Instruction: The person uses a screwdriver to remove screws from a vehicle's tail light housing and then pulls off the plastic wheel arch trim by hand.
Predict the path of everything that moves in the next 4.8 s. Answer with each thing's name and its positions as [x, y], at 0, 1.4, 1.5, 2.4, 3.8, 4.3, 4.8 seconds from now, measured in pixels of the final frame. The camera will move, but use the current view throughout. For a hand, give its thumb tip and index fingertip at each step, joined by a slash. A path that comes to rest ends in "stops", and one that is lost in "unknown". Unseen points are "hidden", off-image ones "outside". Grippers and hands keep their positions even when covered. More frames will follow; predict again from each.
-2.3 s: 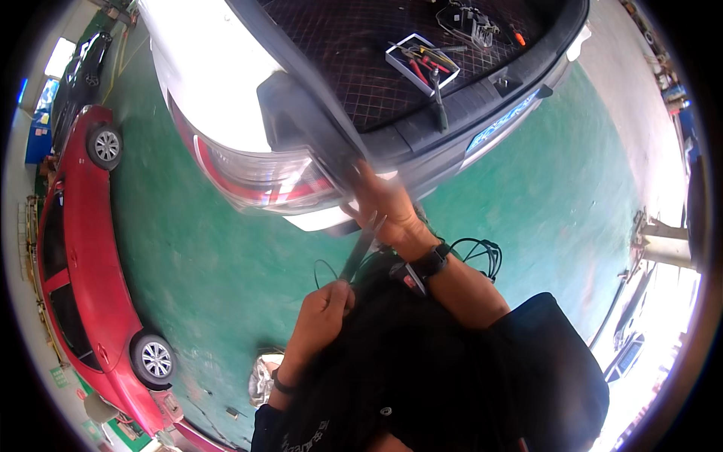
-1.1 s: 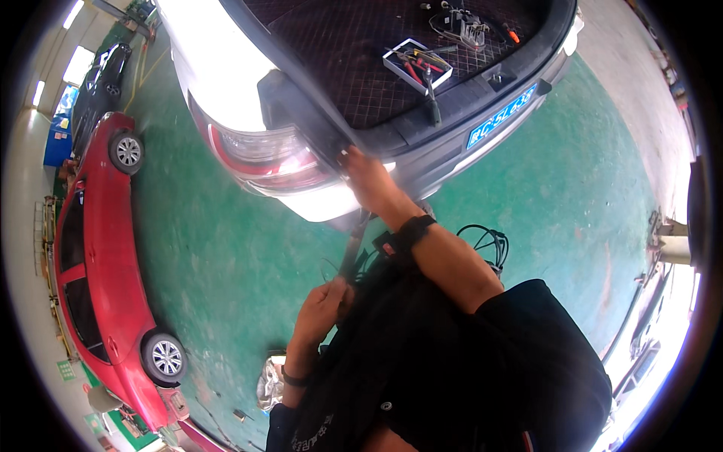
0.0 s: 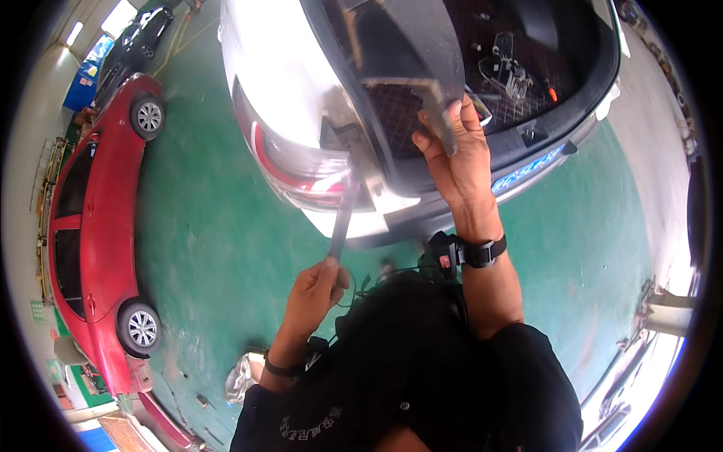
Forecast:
flat metal pry tool: [341, 226] [431, 211] [442, 199] [452, 189] [525, 189] [542, 210] [574, 191]
black plastic trim cover: [409, 54] [457, 127] [437, 123] [400, 106] hidden hidden hidden
left hand: [331, 259]/[344, 285] [439, 220]/[440, 225] [439, 220]/[443, 230] [453, 215]/[459, 219] [339, 224]/[343, 215] [325, 231]/[320, 222] [450, 197]/[449, 189]
right hand: [452, 107]/[442, 95] [463, 154]/[462, 154] [448, 146]/[448, 147] [453, 191]/[444, 199] [526, 203]/[519, 205] [539, 221]/[532, 226] [577, 204]/[568, 203]

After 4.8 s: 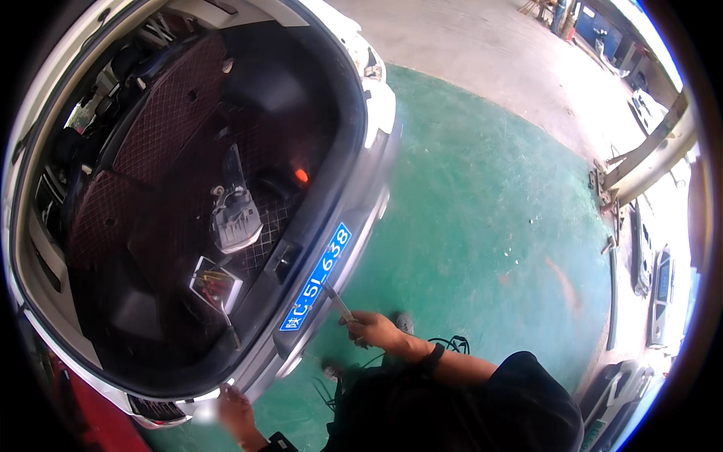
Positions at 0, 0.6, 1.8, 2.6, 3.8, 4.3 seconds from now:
flat metal pry tool: [342, 308] [347, 270] [388, 297] [323, 408] [199, 340] hidden
left hand: [222, 393]/[222, 385] [362, 286]/[367, 280] [385, 301]/[390, 296] [373, 451]/[372, 438] [362, 416]/[365, 410] [354, 419]/[359, 415]
right hand: [349, 324]/[342, 326] [367, 283]/[364, 282] [409, 287]/[407, 291] [336, 396]/[355, 392] [207, 344]/[214, 336] [210, 340]/[215, 330]

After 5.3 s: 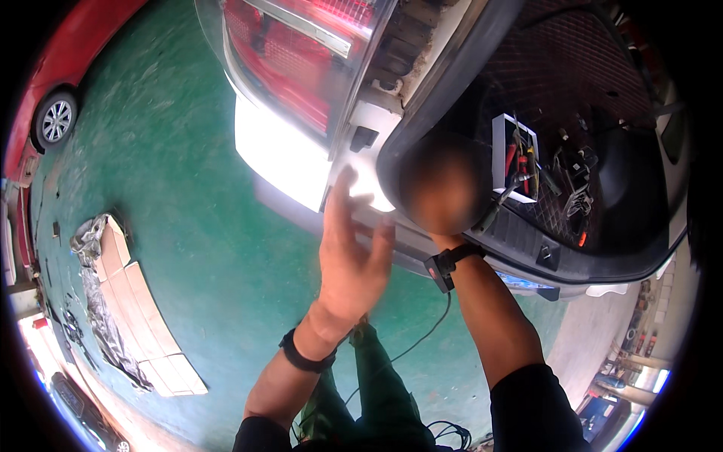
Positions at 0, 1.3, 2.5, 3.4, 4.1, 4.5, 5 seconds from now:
long screwdriver with orange and black handle: [583, 234] [583, 234] [583, 234] [565, 230] [616, 240] [503, 368] [340, 369]
left hand: [384, 221]/[348, 176] [374, 308]/[361, 272] [370, 276]/[364, 232] [485, 330]/[460, 303] [534, 331]/[514, 289] [441, 366]/[433, 338] [337, 342]/[322, 312]
right hand: [432, 163]/[445, 160] [410, 168]/[420, 160] [485, 212]/[478, 216] [560, 236]/[560, 238] [578, 254]/[578, 244] [427, 398]/[433, 348] [362, 207]/[356, 214]

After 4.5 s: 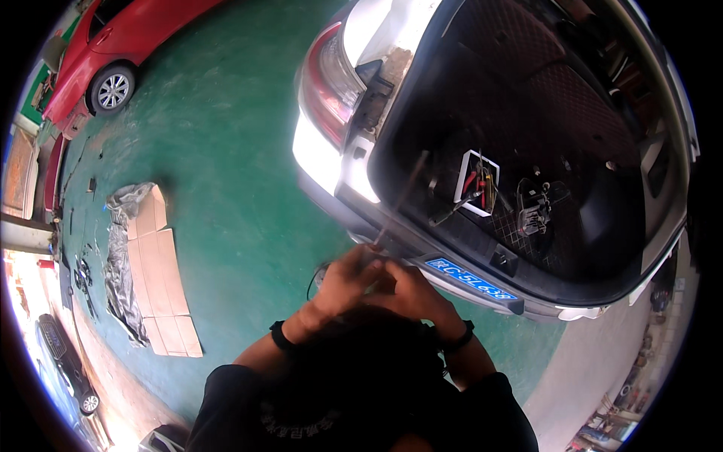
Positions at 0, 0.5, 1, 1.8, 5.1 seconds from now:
long screwdriver with orange and black handle: [387, 226] [325, 226] [332, 198] [347, 188] [339, 188]
left hand: [379, 263]/[378, 250] [329, 246]/[325, 234] [325, 228]/[320, 214] [318, 215]/[334, 228] [302, 223]/[307, 227]
right hand: [370, 285]/[377, 254] [352, 179]/[350, 184] [354, 159]/[352, 162] [329, 201]/[320, 204] [334, 169]/[332, 179]

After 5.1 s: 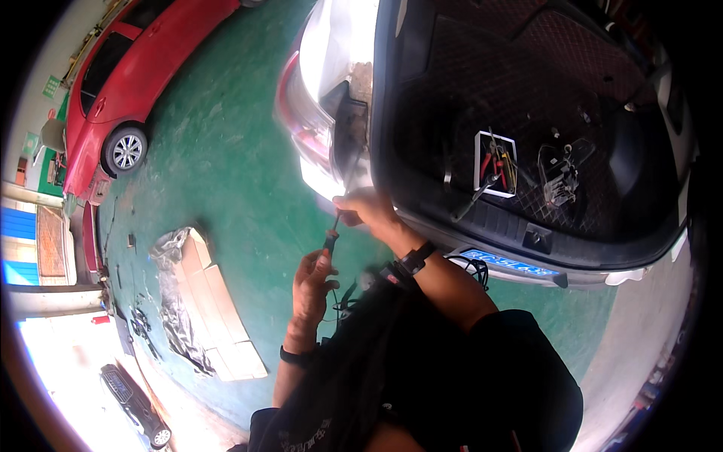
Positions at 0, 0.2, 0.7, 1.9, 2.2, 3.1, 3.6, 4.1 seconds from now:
long screwdriver with orange and black handle: [334, 226] [338, 228] [339, 228] [337, 232] [333, 229] [332, 228] [333, 231] [321, 259]
left hand: [319, 255]/[327, 254] [324, 259]/[331, 258] [320, 258]/[338, 261] [325, 256]/[334, 254] [314, 254]/[325, 253] [315, 247]/[328, 252] [319, 248]/[335, 259] [301, 277]/[317, 293]
right hand: [337, 197]/[339, 205] [339, 197]/[338, 204] [341, 197]/[341, 204] [343, 190]/[338, 196] [342, 183]/[339, 189] [358, 149]/[356, 157] stops

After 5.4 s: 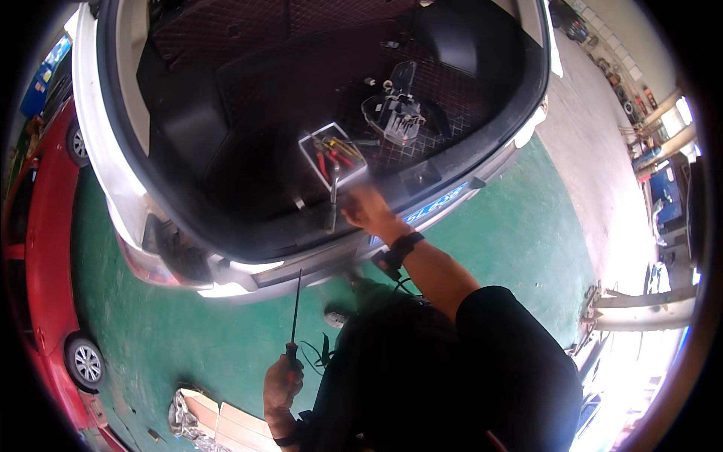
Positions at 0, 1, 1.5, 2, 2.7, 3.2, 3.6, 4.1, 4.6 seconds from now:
long screwdriver with orange and black handle: [294, 330] [334, 294] [339, 290] [343, 292] [276, 321] [286, 339] [304, 303] [428, 278] [537, 219]
left hand: [281, 355]/[299, 367] [330, 314]/[338, 314] [343, 311]/[343, 311] [348, 316]/[364, 326] [293, 348]/[303, 342] [306, 354]/[309, 349] [320, 344]/[330, 341] [421, 279]/[426, 289] [536, 202]/[533, 209]
right hand: [352, 190]/[349, 197] [448, 128]/[444, 130] [424, 134]/[421, 136] [428, 129]/[428, 129] [309, 231]/[303, 229] [265, 311]/[271, 316] [301, 319]/[304, 324] [424, 260]/[414, 248] [544, 235]/[537, 221]

